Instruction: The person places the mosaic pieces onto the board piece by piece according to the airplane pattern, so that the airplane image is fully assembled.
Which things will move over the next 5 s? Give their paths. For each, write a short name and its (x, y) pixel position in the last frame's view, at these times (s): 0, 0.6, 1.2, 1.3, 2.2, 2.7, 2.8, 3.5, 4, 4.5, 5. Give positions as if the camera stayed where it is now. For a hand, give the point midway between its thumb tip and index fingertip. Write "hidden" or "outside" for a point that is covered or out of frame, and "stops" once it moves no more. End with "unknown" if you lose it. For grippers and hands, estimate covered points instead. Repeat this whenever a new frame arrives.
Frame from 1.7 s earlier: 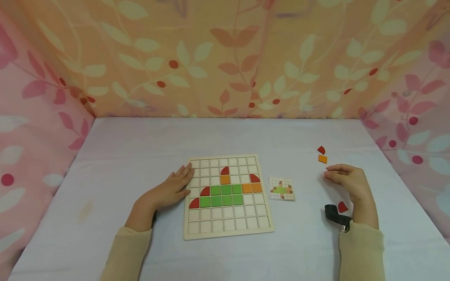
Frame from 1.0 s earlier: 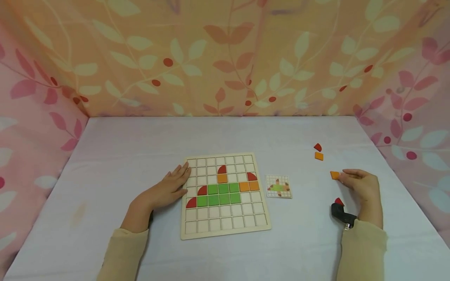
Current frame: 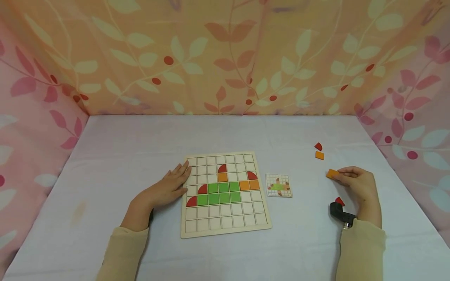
orange square tile: (332, 174) (316, 167) (301, 166) (297, 166) (283, 170) (274, 173) (273, 174) (255, 184) (247, 195) stops
right hand: (336, 174) (320, 167) (305, 165) (302, 165) (286, 168) (278, 172) (276, 173) (259, 183) (251, 194) (249, 195) (265, 188)

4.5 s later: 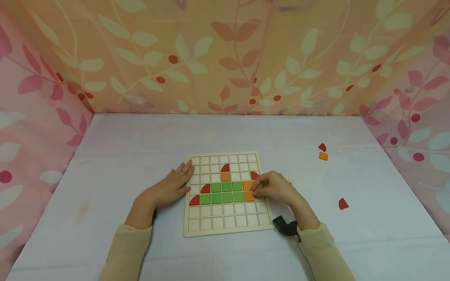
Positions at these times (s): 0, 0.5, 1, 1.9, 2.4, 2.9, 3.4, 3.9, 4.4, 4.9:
red quarter-circle tile: (343, 204) (343, 204) (343, 204) (343, 204) (342, 205) (342, 204) (333, 204) (324, 207) (320, 199) (300, 194)
right hand: (252, 195) (268, 188) (316, 192) (349, 205) (342, 205) (342, 207) (333, 206) (325, 207) (320, 201) (301, 194)

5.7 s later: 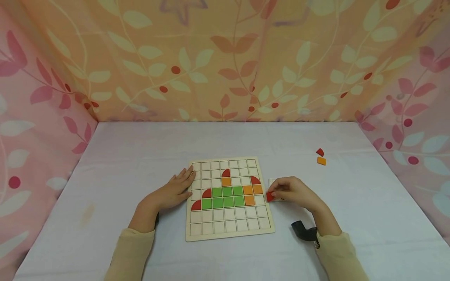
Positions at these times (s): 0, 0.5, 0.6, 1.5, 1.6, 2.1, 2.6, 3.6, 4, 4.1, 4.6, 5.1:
red quarter-circle tile: (270, 197) (261, 198) stops
right hand: (270, 196) (261, 196) (261, 197) (263, 194) (264, 193) (273, 186) (293, 176) (322, 165) stops

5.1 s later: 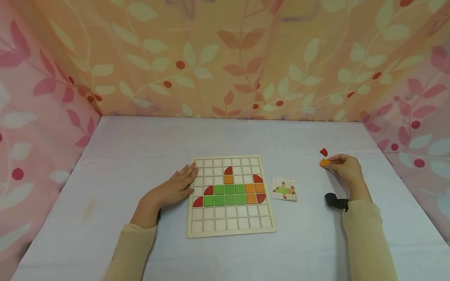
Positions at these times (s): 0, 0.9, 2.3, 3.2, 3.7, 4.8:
orange square tile: (325, 163) (312, 165) (245, 190) (232, 209) stops
right hand: (328, 163) (314, 165) (246, 190) (232, 207) (232, 208) (266, 176)

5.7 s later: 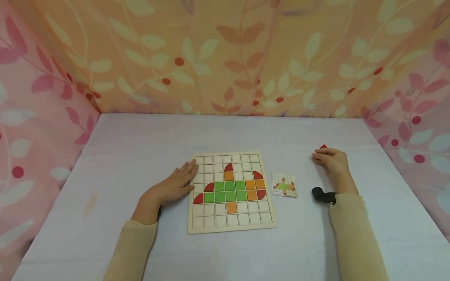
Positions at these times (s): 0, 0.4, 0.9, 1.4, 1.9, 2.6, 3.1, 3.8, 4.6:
red quarter-circle tile: (323, 147) (324, 148) (323, 148) (320, 152) (317, 154) (300, 159) (281, 170) (260, 192) (239, 213)
right hand: (314, 152) (325, 149) (324, 150) (321, 153) (318, 155) (300, 156) (282, 166) (258, 188) (237, 210)

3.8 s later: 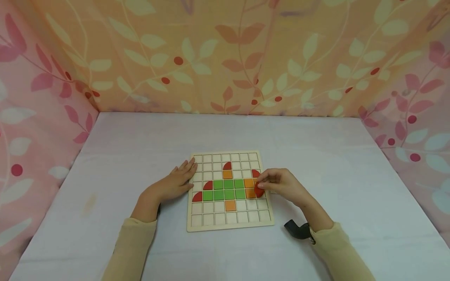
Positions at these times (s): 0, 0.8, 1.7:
red quarter-circle tile: (259, 189) (238, 210) (232, 217)
right hand: (256, 186) (236, 208) (232, 215)

